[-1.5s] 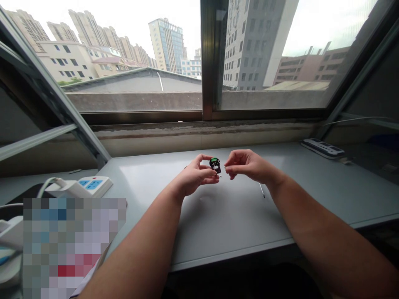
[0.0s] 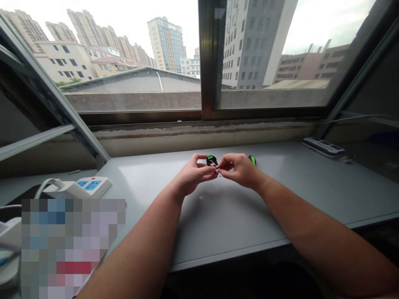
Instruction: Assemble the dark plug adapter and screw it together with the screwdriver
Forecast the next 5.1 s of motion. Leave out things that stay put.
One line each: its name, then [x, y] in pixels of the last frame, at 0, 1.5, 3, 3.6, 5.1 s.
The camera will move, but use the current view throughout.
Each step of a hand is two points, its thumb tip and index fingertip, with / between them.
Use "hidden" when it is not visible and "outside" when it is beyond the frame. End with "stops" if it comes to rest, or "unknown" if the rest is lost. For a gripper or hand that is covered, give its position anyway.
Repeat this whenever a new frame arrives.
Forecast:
dark plug adapter body with green insert: [211, 160] [213, 158] [219, 162] [218, 161] [195, 152]
left hand: [218, 168]/[209, 158] [219, 168]/[211, 155] [221, 172]/[217, 158] [222, 172]/[216, 158] [194, 154]/[190, 152]
right hand: [221, 171]/[220, 172] [215, 169]/[220, 167] [221, 173]/[221, 169] [220, 172]/[217, 165] [205, 182]/[196, 170]

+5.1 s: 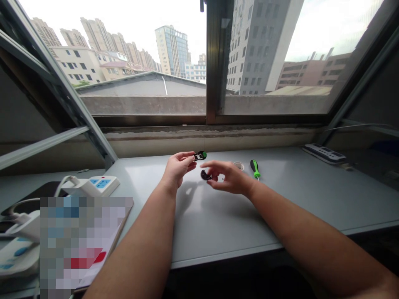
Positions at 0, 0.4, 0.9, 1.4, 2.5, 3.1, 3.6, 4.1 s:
dark plug adapter body with green insert: [200, 155] [215, 165] [215, 165] [216, 166] stops
dark plug adapter cover half: [205, 175] [231, 161] [222, 164] stops
left hand: [199, 157]/[195, 155] [211, 166]/[209, 163] [209, 160]/[208, 162] [214, 163]/[209, 165] [217, 168]/[213, 163] stops
right hand: [209, 184]/[201, 172] [227, 167]/[227, 157] [223, 173]/[221, 161] [221, 171]/[217, 162] [221, 172]/[217, 164] [220, 173]/[221, 164] [220, 172]/[220, 163] [219, 173]/[218, 162]

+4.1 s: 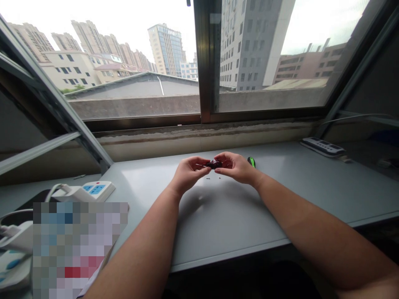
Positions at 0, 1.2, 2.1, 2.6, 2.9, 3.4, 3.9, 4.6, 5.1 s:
dark plug adapter body with green insert: [214, 165] [215, 166] [208, 166] [211, 168] [212, 170] [213, 172] [213, 173] [208, 169] [209, 170]
small metal screw: [219, 178] [219, 178] [222, 179] [216, 165] hidden hidden hidden hidden hidden
right hand: [215, 172]/[214, 161] [217, 171]/[215, 162] [223, 177]/[223, 178] [214, 169]/[215, 165] [214, 171]/[215, 169] [216, 169]/[215, 170] [215, 172]/[216, 170] [237, 161]/[236, 156] [231, 172]/[226, 159]

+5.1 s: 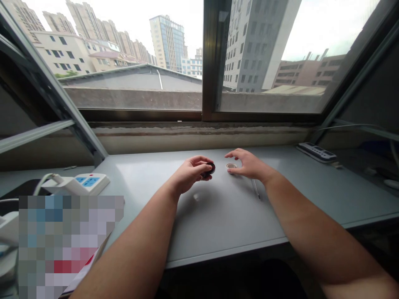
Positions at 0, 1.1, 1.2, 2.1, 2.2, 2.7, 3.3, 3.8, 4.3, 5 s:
dark plug adapter body with green insert: [208, 169] [210, 162] [210, 162] [214, 169] [215, 169] [215, 174] [215, 169] [215, 169] [210, 167] [213, 166]
white lamp socket: [231, 168] [231, 168] [232, 167] [222, 159] [221, 159] [221, 164] [222, 164] stops
left hand: [214, 167]/[212, 164] [216, 169]/[212, 159] [217, 170]/[212, 159] [217, 171]/[216, 166] [217, 171]/[216, 166] [221, 171]/[215, 167] [223, 173]/[220, 163] [220, 170]/[220, 163] [223, 174]/[216, 162] [227, 174]/[217, 165]
right hand: [229, 171]/[225, 159] [229, 169]/[227, 155] [233, 174]/[228, 164] [222, 164]/[217, 154] [221, 165]/[217, 155] [218, 172]/[214, 160] [217, 173]/[213, 164] [218, 176]/[212, 159] [219, 174]/[212, 157] [220, 163]/[218, 161]

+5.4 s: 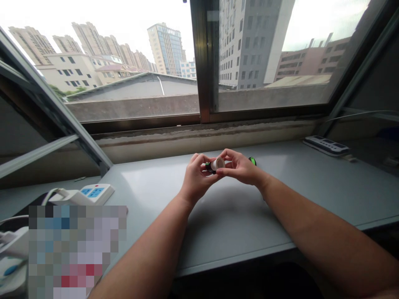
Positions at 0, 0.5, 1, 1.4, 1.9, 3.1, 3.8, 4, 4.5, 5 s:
dark plug adapter body with green insert: [209, 167] [218, 168] [216, 172] [223, 174] [225, 173] [228, 179] [227, 181] [226, 180] hidden hidden
white lamp socket: [218, 164] [222, 160] [223, 169] [223, 168] [220, 174] [224, 178] stops
green and black screwdriver: [252, 162] [252, 162] [252, 162] [252, 162] [252, 157] [243, 149] [239, 160] [240, 164] [234, 170] [235, 171]
left hand: [227, 175]/[215, 166] [224, 172]/[221, 158] [227, 178]/[223, 157] [229, 178]/[226, 171] [228, 182]/[222, 170] [229, 187]/[223, 179] [227, 186]/[226, 179] stops
right hand: [218, 174]/[220, 163] [226, 166]/[223, 156] [228, 182]/[221, 166] [231, 168]/[230, 157] [244, 153]/[246, 141] [241, 161]/[252, 129] [241, 174]/[242, 149] [236, 179]/[244, 159] [239, 182]/[239, 169] [236, 185]/[242, 171]

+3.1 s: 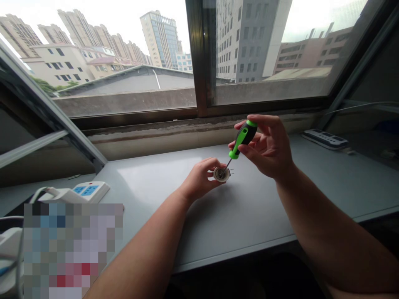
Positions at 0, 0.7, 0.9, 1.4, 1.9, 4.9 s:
green and black screwdriver: [241, 142] [237, 154] [238, 159] [232, 165] [233, 166] [236, 174]
right hand: [239, 155]/[251, 121] [239, 169]/[241, 143] [234, 174]/[243, 153] [237, 178]/[236, 164] [234, 181]/[240, 166] [237, 191]/[241, 187]

